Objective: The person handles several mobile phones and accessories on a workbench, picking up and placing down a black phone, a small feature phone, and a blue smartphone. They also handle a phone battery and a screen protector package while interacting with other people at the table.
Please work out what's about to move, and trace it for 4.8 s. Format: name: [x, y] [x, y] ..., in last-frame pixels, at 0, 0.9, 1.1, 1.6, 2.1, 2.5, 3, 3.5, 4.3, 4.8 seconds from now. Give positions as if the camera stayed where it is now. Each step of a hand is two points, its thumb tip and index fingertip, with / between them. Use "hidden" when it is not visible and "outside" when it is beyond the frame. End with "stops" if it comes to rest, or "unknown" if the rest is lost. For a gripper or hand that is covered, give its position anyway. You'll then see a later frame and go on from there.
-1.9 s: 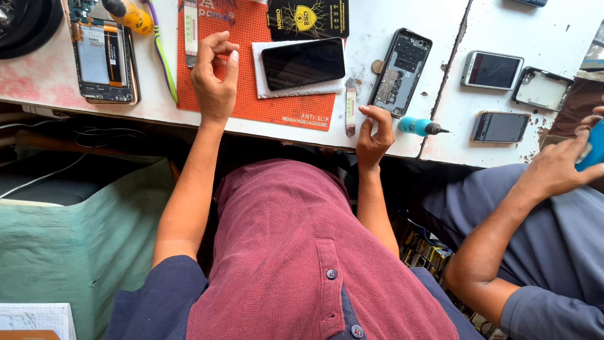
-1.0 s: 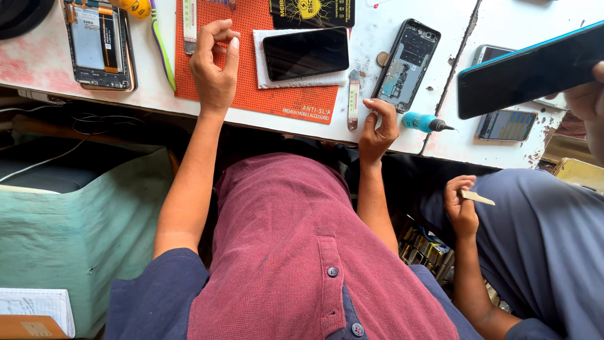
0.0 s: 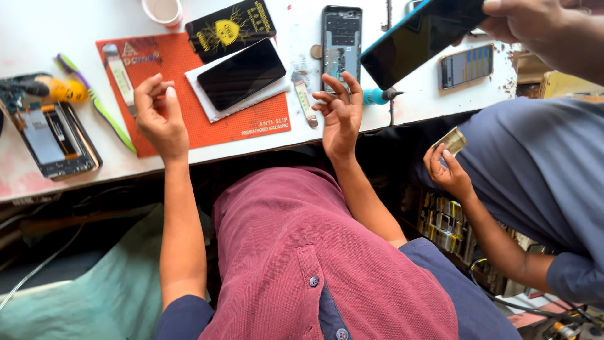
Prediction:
blue smartphone: [425, 36] [250, 76] [226, 81] [158, 103] [129, 94] [123, 92] [140, 121] [200, 148] [228, 169] [255, 190]
small folded paper label: hidden hidden hidden [176, 116] [149, 107] [147, 108] [170, 130] hidden hidden hidden
left hand: [169, 91]/[159, 79] [272, 97]/[220, 47] [220, 88]/[223, 54] [115, 106]/[173, 67] [82, 93]/[152, 60] [82, 94]/[150, 64] [135, 136]/[155, 87] [229, 162]/[178, 122] [248, 207]/[211, 152] [262, 233]/[232, 168]
right hand: [338, 99]/[342, 79] [268, 120]/[273, 102] [253, 140]/[252, 114] [285, 98]/[282, 90] [294, 98]/[291, 90] [297, 100]/[292, 92] [241, 171]/[236, 160] [237, 196]/[233, 167] [252, 227]/[249, 176] [264, 234]/[265, 185]

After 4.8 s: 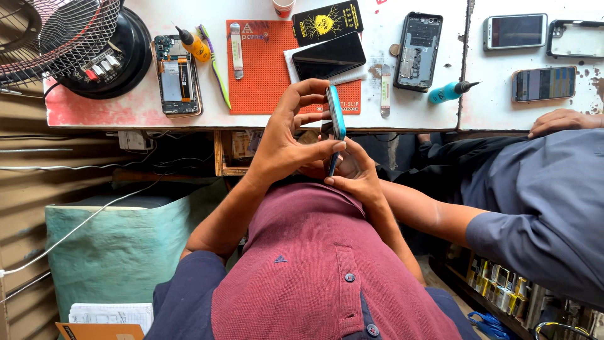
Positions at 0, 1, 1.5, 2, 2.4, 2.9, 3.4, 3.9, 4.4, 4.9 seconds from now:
blue smartphone: [334, 127] [311, 131] [303, 129] [318, 126] [302, 129] [297, 131] [294, 130] [295, 130] [301, 120] [279, 81]
small folded paper label: hidden [320, 151] [306, 149] [315, 148] [305, 156] [303, 159] [302, 159] [303, 161] [301, 148] [281, 120]
left hand: [339, 148]/[326, 87] [275, 131]/[294, 80] [264, 105]/[305, 78] [296, 121]/[297, 92] [297, 146]/[272, 90] [292, 150]/[265, 99] [289, 150]/[262, 100] [291, 152]/[260, 101] [295, 149]/[281, 119] [275, 117]/[267, 114]
right hand: [330, 181]/[341, 134] [309, 193]/[326, 142] [316, 174]/[328, 132] [323, 152]/[319, 135] [314, 159]/[312, 139] [308, 151]/[308, 136] [307, 151]/[306, 136] [307, 151]/[305, 137] [311, 144]/[310, 130] [293, 105]/[291, 97]

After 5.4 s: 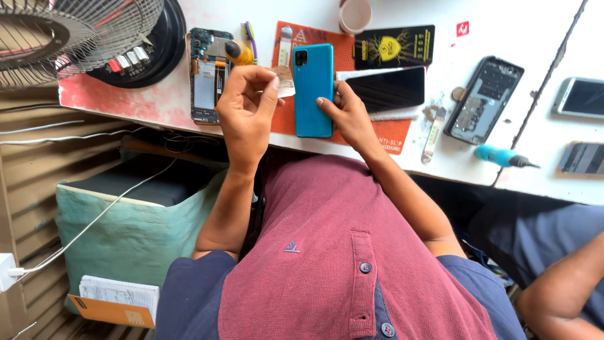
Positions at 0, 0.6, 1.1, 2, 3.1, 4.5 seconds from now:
blue smartphone: [313, 91] [277, 68] stops
small folded paper label: [283, 82] [277, 96] [254, 131] [257, 137] [263, 129] [269, 122]
left hand: [277, 83]/[271, 78] [275, 104]/[267, 82] [246, 133]/[230, 118] [247, 143]/[225, 137] unknown
right hand: [319, 98]/[322, 88] [303, 115]/[304, 86] [263, 117]/[274, 100] [265, 121]/[277, 106] [271, 114]/[286, 98] [279, 107]/[292, 94]

